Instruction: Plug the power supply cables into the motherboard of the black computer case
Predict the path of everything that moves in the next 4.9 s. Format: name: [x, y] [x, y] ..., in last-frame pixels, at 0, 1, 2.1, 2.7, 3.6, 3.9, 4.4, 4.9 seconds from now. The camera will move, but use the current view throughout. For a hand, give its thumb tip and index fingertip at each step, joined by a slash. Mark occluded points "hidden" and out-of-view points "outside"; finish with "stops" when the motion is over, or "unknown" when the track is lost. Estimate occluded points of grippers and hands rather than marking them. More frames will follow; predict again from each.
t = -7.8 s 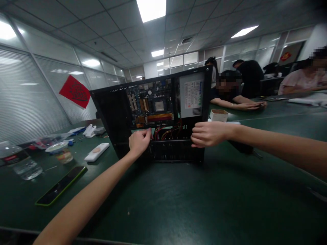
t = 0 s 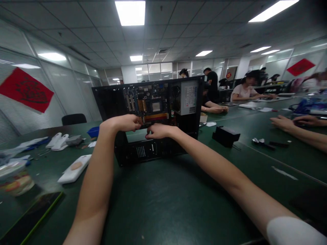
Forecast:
multicolored power supply cable bundle: [147, 126] [161, 120] [165, 125] [163, 126] [163, 125] [165, 119] [161, 119] [159, 128]
left hand: [140, 129]/[142, 129] [156, 134]/[159, 115] [158, 127]/[161, 114] [158, 130]/[160, 115] [158, 126]/[160, 113] [160, 116]/[161, 106] [152, 111]/[153, 108] [153, 122]/[154, 120]
right hand: [146, 138]/[147, 135] [158, 111]/[160, 113] [156, 123]/[157, 125] [155, 122]/[158, 128] [156, 124]/[159, 125] [157, 113]/[160, 115] [159, 104]/[155, 109] [162, 120]/[159, 118]

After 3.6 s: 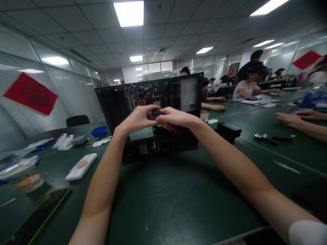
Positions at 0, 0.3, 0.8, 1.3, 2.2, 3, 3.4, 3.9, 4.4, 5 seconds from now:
multicolored power supply cable bundle: [165, 122] [166, 117] [162, 117] [160, 126] [159, 128] [163, 128] [158, 130] stops
left hand: [159, 123]/[161, 110] [161, 113]/[161, 104] [153, 109]/[154, 106] [154, 120]/[155, 119] [155, 125]/[156, 125] [154, 124]/[154, 124] [152, 123]/[153, 123] [155, 125]/[155, 125] stops
right hand: [157, 121]/[160, 122] [158, 111]/[161, 113] [160, 102]/[156, 107] [163, 118]/[160, 116] [166, 126]/[164, 123] [215, 85]/[198, 82] [159, 124]/[157, 124] [162, 124]/[160, 124] stops

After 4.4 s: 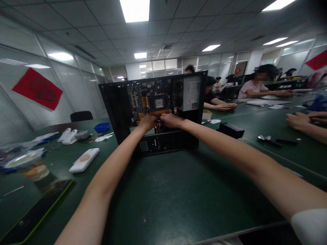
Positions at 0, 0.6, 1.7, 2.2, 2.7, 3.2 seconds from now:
left hand: [157, 123]/[157, 123] [157, 121]/[158, 123] [156, 122]/[158, 125] [157, 122]/[158, 125] [152, 129]/[149, 133] [144, 118]/[144, 127]
right hand: [163, 123]/[161, 122] [163, 122]/[161, 121] [165, 120]/[165, 123] [165, 120]/[165, 122] [184, 134]/[188, 133] [170, 132]/[178, 132]

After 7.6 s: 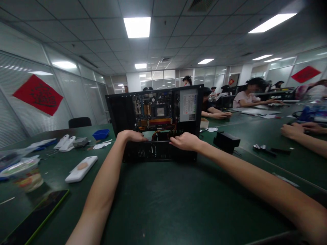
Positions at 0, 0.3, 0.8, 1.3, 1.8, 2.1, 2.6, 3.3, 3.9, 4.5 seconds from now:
multicolored power supply cable bundle: [161, 135] [161, 135] [148, 136] [146, 136] [163, 124] [167, 126] [168, 126] stops
right hand: [170, 143]/[173, 141] [170, 143]/[171, 140] [169, 141]/[170, 139] [162, 136]/[164, 133] [159, 117]/[159, 117] [163, 116]/[163, 118] [164, 116]/[164, 119] [161, 119]/[162, 119] [160, 125]/[163, 114] [161, 125]/[164, 113]

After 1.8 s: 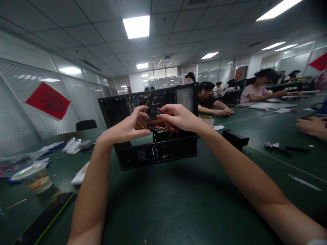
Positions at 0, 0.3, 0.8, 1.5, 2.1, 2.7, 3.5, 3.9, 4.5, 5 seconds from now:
multicolored power supply cable bundle: [162, 125] [166, 128] [167, 127] [167, 127] [168, 130] [168, 130] [169, 129] [169, 130] [169, 131] [167, 126]
left hand: [152, 131]/[151, 110] [160, 138]/[163, 116] [159, 132]/[160, 129] [162, 130]/[162, 112] [162, 130]/[160, 114] [160, 127]/[162, 112] [162, 128]/[163, 111] [161, 130]/[162, 115] [161, 129]/[162, 116] [156, 116]/[158, 115]
right hand: [157, 118]/[158, 118] [162, 118]/[162, 119] [162, 118]/[163, 120] [159, 121]/[161, 120] [159, 127]/[162, 116] [160, 127]/[162, 114] [160, 122]/[159, 118] [159, 126]/[156, 122] [159, 127]/[156, 125] [156, 115]/[157, 105]

